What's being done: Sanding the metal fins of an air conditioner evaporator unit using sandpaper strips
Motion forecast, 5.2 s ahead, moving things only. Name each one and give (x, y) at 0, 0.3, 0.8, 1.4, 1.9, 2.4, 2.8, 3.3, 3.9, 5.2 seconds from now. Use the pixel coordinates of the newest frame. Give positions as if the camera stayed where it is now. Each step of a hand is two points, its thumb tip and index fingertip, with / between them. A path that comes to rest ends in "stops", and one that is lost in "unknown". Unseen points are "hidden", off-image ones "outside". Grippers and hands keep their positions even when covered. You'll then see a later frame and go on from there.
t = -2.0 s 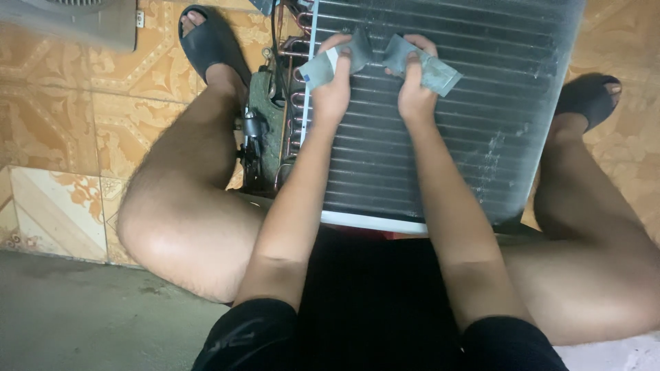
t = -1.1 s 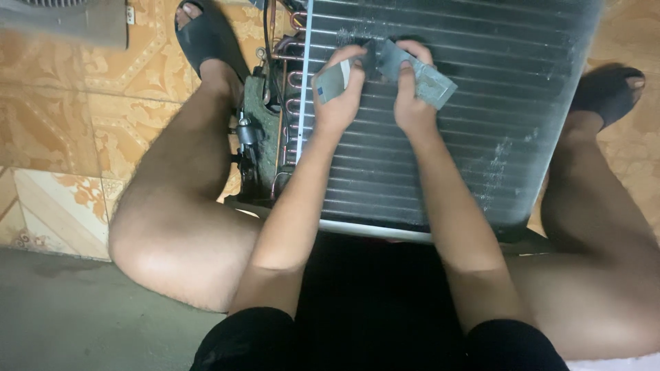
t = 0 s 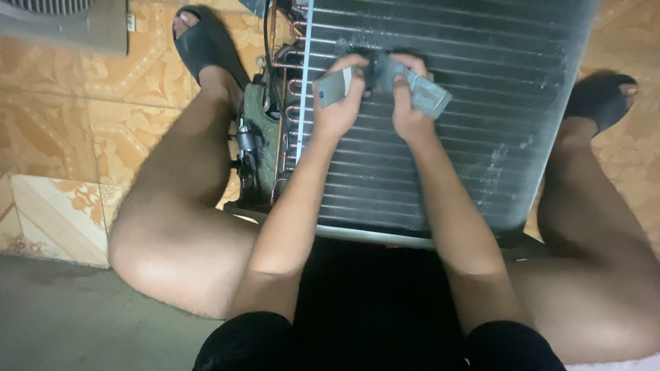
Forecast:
gray sandpaper strip with white band and blue mark: (343, 82) (334, 80) (342, 88) (344, 87) (346, 95) (339, 94) (337, 92) (320, 83) (299, 80) (298, 77)
creased plain gray sandpaper strip: (414, 87) (431, 85) (422, 85) (416, 83) (424, 85) (423, 87) (422, 84) (434, 79) (412, 76) (396, 89)
left hand: (361, 76)/(366, 62) (348, 73)/(348, 61) (358, 80)/(362, 66) (360, 73)/(362, 60) (360, 83)/(366, 70) (350, 81)/(357, 70) (348, 80)/(355, 68) (320, 68)/(323, 44) (313, 72)/(305, 51) (313, 72)/(305, 57)
right hand: (399, 81)/(392, 58) (418, 76)/(414, 57) (400, 79)/(411, 54) (396, 76)/(408, 49) (413, 75)/(414, 48) (412, 77)/(414, 55) (412, 75)/(413, 51) (414, 75)/(424, 49) (382, 81)/(402, 44) (373, 92)/(390, 62)

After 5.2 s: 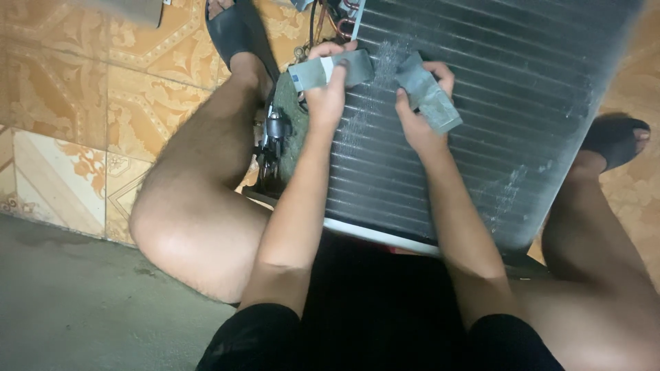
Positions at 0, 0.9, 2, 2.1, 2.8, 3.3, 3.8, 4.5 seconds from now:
gray sandpaper strip with white band and blue mark: (329, 70) (335, 77) (343, 81) (342, 81) (344, 81) (326, 75) (338, 78) (340, 79)
creased plain gray sandpaper strip: (427, 93) (405, 96) (400, 97) (402, 98) (403, 93) (422, 91) (412, 93) (405, 96)
left hand: (344, 67)/(340, 51) (352, 82)/(355, 59) (356, 85)/(362, 51) (356, 84)/(363, 52) (358, 82)/(367, 52) (340, 73)/(341, 44) (351, 82)/(359, 56) (353, 82)/(361, 57)
right hand: (402, 93)/(425, 66) (381, 99)/(397, 71) (378, 100)/(396, 73) (379, 101)/(397, 73) (380, 98)/(395, 69) (396, 90)/(413, 68) (388, 97)/(404, 70) (383, 99)/(397, 72)

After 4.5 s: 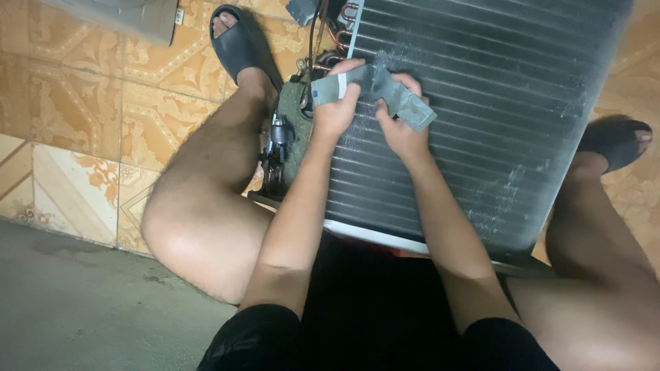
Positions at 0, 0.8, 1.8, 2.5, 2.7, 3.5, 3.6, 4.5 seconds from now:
gray sandpaper strip with white band and blue mark: (340, 86) (346, 90) (348, 94) (349, 87) (349, 88) (354, 96) stops
left hand: (353, 88)/(361, 64) (359, 89)/(364, 70) (361, 85)/(372, 71) (361, 81)/(365, 58) (362, 82)/(368, 59) (370, 88)/(378, 64) (369, 88)/(379, 64) (366, 85)/(374, 59)

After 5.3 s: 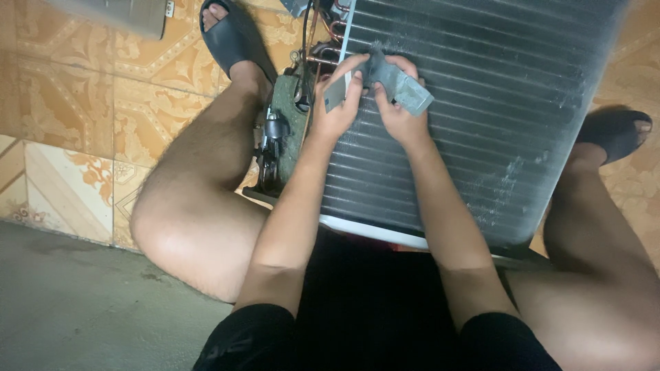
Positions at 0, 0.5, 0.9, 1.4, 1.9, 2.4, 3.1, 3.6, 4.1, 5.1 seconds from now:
gray sandpaper strip with white band and blue mark: (344, 86) (332, 77) (337, 81) (341, 84) (342, 84) (338, 82) (337, 79) (343, 84) (336, 84) (344, 89)
creased plain gray sandpaper strip: (401, 85) (414, 81) (405, 84) stops
left hand: (357, 77)/(365, 58) (345, 68)/(348, 50) (353, 73)/(360, 61) (354, 79)/(363, 60) (355, 77)/(365, 59) (352, 76)/(361, 61) (352, 75)/(361, 57) (357, 78)/(365, 62) (350, 79)/(359, 67) (357, 82)/(365, 68)
right hand: (378, 88)/(388, 60) (389, 82)/(403, 58) (381, 87)/(394, 61) (381, 88)/(394, 60) (378, 88)/(389, 61) (380, 89)/(387, 63) (383, 90)/(394, 63) stops

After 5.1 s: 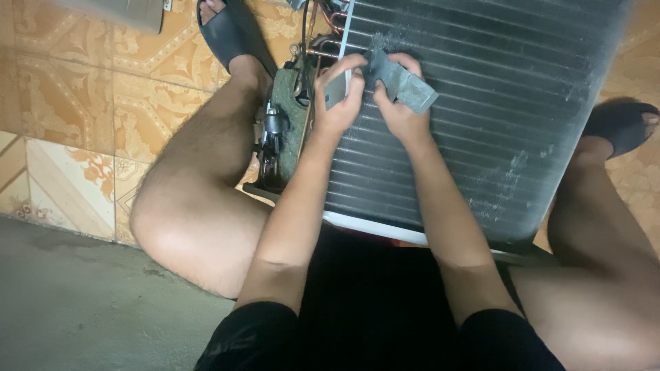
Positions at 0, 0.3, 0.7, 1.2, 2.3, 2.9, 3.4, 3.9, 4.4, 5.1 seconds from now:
creased plain gray sandpaper strip: (403, 82) (403, 84) (412, 81) (403, 81) (417, 77) (407, 79) (405, 79) (400, 81) (402, 80) (409, 77)
right hand: (379, 86)/(393, 58) (380, 87)/(389, 60) (389, 83)/(401, 58) (379, 84)/(395, 56) (393, 76)/(410, 52) (384, 81)/(399, 55) (379, 81)/(397, 55) (377, 81)/(394, 55) (378, 79)/(394, 56) (386, 79)/(393, 56)

